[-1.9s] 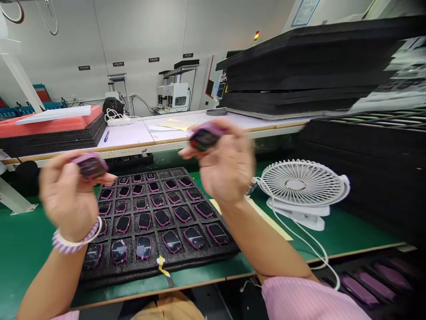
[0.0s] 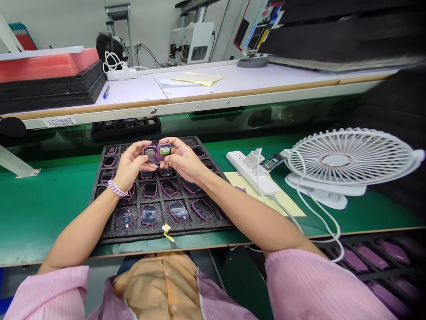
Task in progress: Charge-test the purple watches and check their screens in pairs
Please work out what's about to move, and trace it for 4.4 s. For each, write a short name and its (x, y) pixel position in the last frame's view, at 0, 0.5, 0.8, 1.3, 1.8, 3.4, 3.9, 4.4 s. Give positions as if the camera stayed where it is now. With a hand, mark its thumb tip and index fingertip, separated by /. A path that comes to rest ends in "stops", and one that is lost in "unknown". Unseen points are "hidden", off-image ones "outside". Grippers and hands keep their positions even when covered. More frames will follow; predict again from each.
purple smartwatch: (150, 154) (140, 100) (129, 42) (120, 35) (140, 137) hidden hidden (144, 151)
purple smartwatch: (164, 152) (167, 94) (172, 17) (166, 4) (159, 138) hidden (230, 84) (165, 150)
left hand: (151, 158)/(150, 144) (141, 116)/(140, 84) (137, 68)/(127, 3) (147, 49)/outside (149, 148)/(141, 126) unknown
right hand: (165, 161)/(161, 144) (171, 65)/(160, 82) (160, 43)/(156, 6) (153, 48)/outside (161, 149)/(153, 126) unknown

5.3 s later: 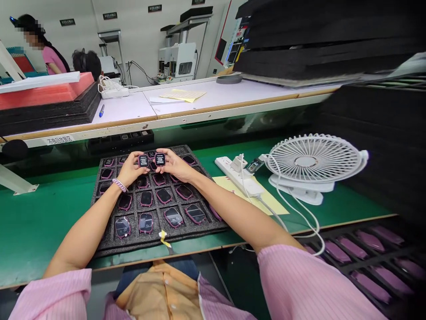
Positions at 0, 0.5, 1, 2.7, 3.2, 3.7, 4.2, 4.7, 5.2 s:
purple smartwatch: (143, 161) (154, 154) (168, 153) stops
purple smartwatch: (160, 159) (178, 149) (184, 149) (180, 151) stops
white paper slip: (161, 100) (161, 100) (161, 100) (148, 188) (149, 186) (150, 189) stops
blue ballpoint pen: (102, 110) (102, 110) (102, 110) (102, 110) (109, 114) (134, 117) (147, 160) (157, 162) (157, 162)
left hand: (150, 170)/(143, 156) (158, 163)/(154, 153) (169, 156)/(164, 146) (131, 200)/(136, 200) (136, 206)/(140, 205) (140, 208)/(143, 200) (140, 207)/(142, 199) stops
right hand: (160, 171)/(157, 153) (175, 158)/(172, 147) (183, 154)/(179, 147) (165, 101)/(163, 94) (118, 110)/(116, 117) (126, 100)/(134, 115) (134, 177)/(141, 177) (144, 179)/(146, 179) (144, 178)/(146, 179)

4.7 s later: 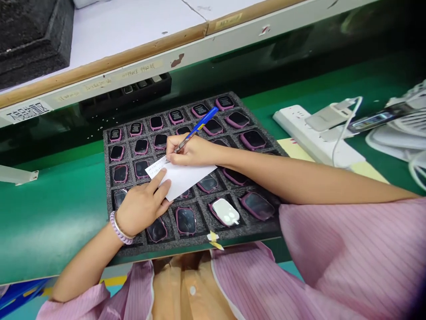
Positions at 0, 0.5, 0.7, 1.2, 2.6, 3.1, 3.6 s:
white paper slip: (180, 175) (180, 174) (179, 175) (180, 175) (180, 170) outside (97, 13)
blue ballpoint pen: (193, 132) (192, 132) (192, 133) (195, 130) (279, 89) hidden outside
left hand: (166, 194)/(167, 183) (166, 195)/(168, 182) (167, 195)/(168, 182) (167, 194)/(168, 183) (155, 184)/(164, 179) (113, 25)/(113, 47) (124, 72)/(99, 56)
right hand: (169, 159)/(173, 158) (169, 157)/(173, 158) (168, 157)/(174, 157) (168, 156)/(174, 157) (185, 96)/(190, 101) (387, 77)/(342, 68) (182, 8)/outside

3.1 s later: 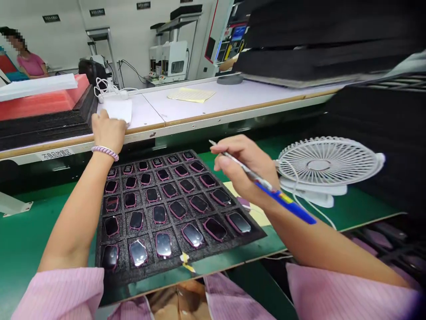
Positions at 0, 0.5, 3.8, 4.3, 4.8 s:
blue ballpoint pen: (263, 183) (156, 113) (166, 109) stops
left hand: (125, 120)/(123, 125) (128, 137)/(114, 128) unknown
right hand: (216, 158)/(208, 153) (159, 114)/(153, 105) (264, 272)/(274, 266) (264, 241)/(252, 240) (130, 183)/(132, 178)

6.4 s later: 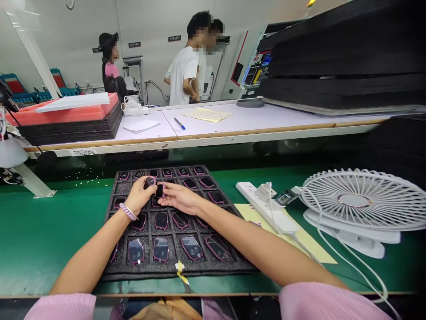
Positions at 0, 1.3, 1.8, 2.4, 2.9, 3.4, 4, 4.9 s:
purple smartwatch: (159, 191) (161, 185) (162, 184) (163, 184) (163, 184) (163, 185) (162, 185) (167, 186)
right hand: (156, 189)/(156, 185) (165, 189)/(158, 180) (167, 189)/(159, 180) (168, 189)/(159, 180) (168, 189)/(160, 180) (168, 189)/(159, 180) (165, 189)/(158, 179) (167, 192)/(164, 180)

